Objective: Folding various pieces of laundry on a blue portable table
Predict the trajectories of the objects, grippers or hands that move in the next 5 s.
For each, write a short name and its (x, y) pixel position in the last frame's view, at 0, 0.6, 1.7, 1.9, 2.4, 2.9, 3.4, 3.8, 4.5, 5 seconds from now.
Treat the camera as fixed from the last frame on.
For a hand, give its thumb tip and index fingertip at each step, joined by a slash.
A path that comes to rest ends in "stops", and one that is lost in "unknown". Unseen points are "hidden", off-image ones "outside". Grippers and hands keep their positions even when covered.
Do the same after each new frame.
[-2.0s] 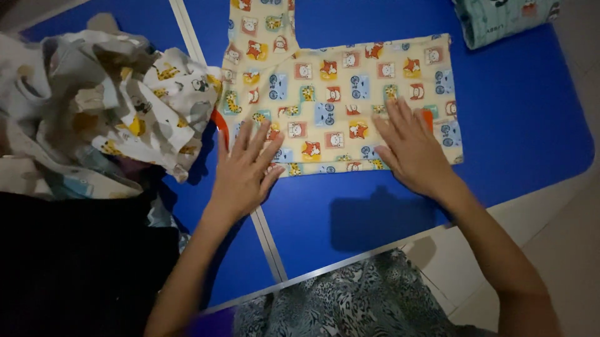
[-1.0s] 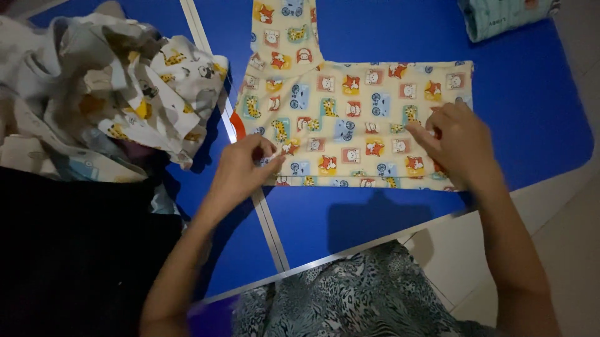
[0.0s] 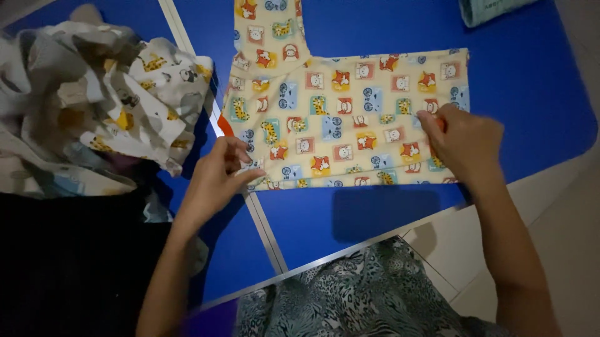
cream animal-print baby shirt with orange trim: (337, 120) (339, 125) (346, 143) (343, 142) (336, 143) (333, 142) (336, 144) (346, 133) stops
left hand: (262, 170)/(243, 150) (326, 164)/(312, 116) (233, 132)/(235, 127) (230, 128)/(239, 124) (228, 110)/(231, 98) (221, 95)/(225, 87) (222, 102)/(228, 97) (221, 102)/(229, 95) (291, 225)/(285, 204) (268, 163)/(268, 134)
right hand: (424, 118)/(442, 129) (356, 167)/(368, 120) (466, 145)/(462, 138) (465, 151)/(455, 142) (308, 93)/(329, 92) (310, 198)/(304, 204) (409, 93)/(424, 91) (443, 81)/(458, 93) (308, 239)/(292, 204) (382, 146)/(373, 131)

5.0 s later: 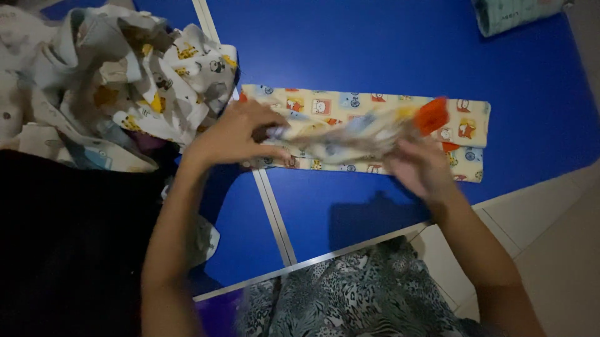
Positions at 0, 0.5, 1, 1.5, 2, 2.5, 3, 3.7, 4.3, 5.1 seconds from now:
cream animal-print baby shirt with orange trim: (361, 133) (367, 132) (358, 136) (352, 139) (352, 141) (352, 138) (319, 130) (318, 133) (336, 136) (324, 91)
left hand: (284, 156)/(285, 129) (261, 100)/(265, 92) (290, 101)/(285, 81) (336, 147)/(300, 95) (352, 150)/(336, 109) (404, 157)/(408, 134) (362, 127)/(362, 112) (344, 169)/(327, 123) (324, 232)/(345, 178) (310, 92)/(266, 67)
right hand: (398, 146)/(389, 131) (445, 126)/(461, 112) (452, 117)/(457, 117) (362, 151)/(376, 108) (442, 138)/(481, 138) (442, 144)/(470, 139) (370, 166)/(382, 116) (341, 162)/(332, 122) (369, 161)/(354, 146) (353, 86)/(351, 91)

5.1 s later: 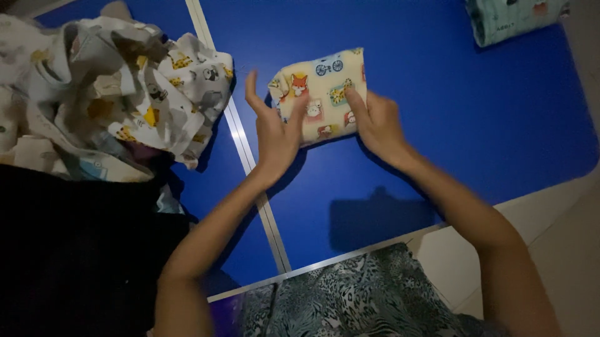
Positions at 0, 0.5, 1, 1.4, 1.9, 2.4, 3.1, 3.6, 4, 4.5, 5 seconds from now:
cream animal-print baby shirt with orange trim: (321, 98) (316, 106) (318, 109) (325, 121) (309, 125) (314, 121) (324, 121) (343, 101) outside outside outside
left hand: (306, 100)/(261, 75) (261, 95)/(264, 71) (254, 84)/(246, 71) (310, 124)/(299, 112) (285, 119)/(257, 98) (281, 115)/(249, 88) (315, 119)/(276, 86) (338, 107)/(297, 82) (467, 10)/outside (476, 16)/outside (345, 90)/(320, 66)
right hand: (350, 93)/(348, 97) (346, 96)/(355, 102) (350, 106)/(360, 109) (352, 125)/(361, 95) (341, 100)/(353, 86) (300, 154)/(291, 118) (330, 149)/(331, 99) (350, 120)/(366, 100) outside outside (344, 90)/(353, 64)

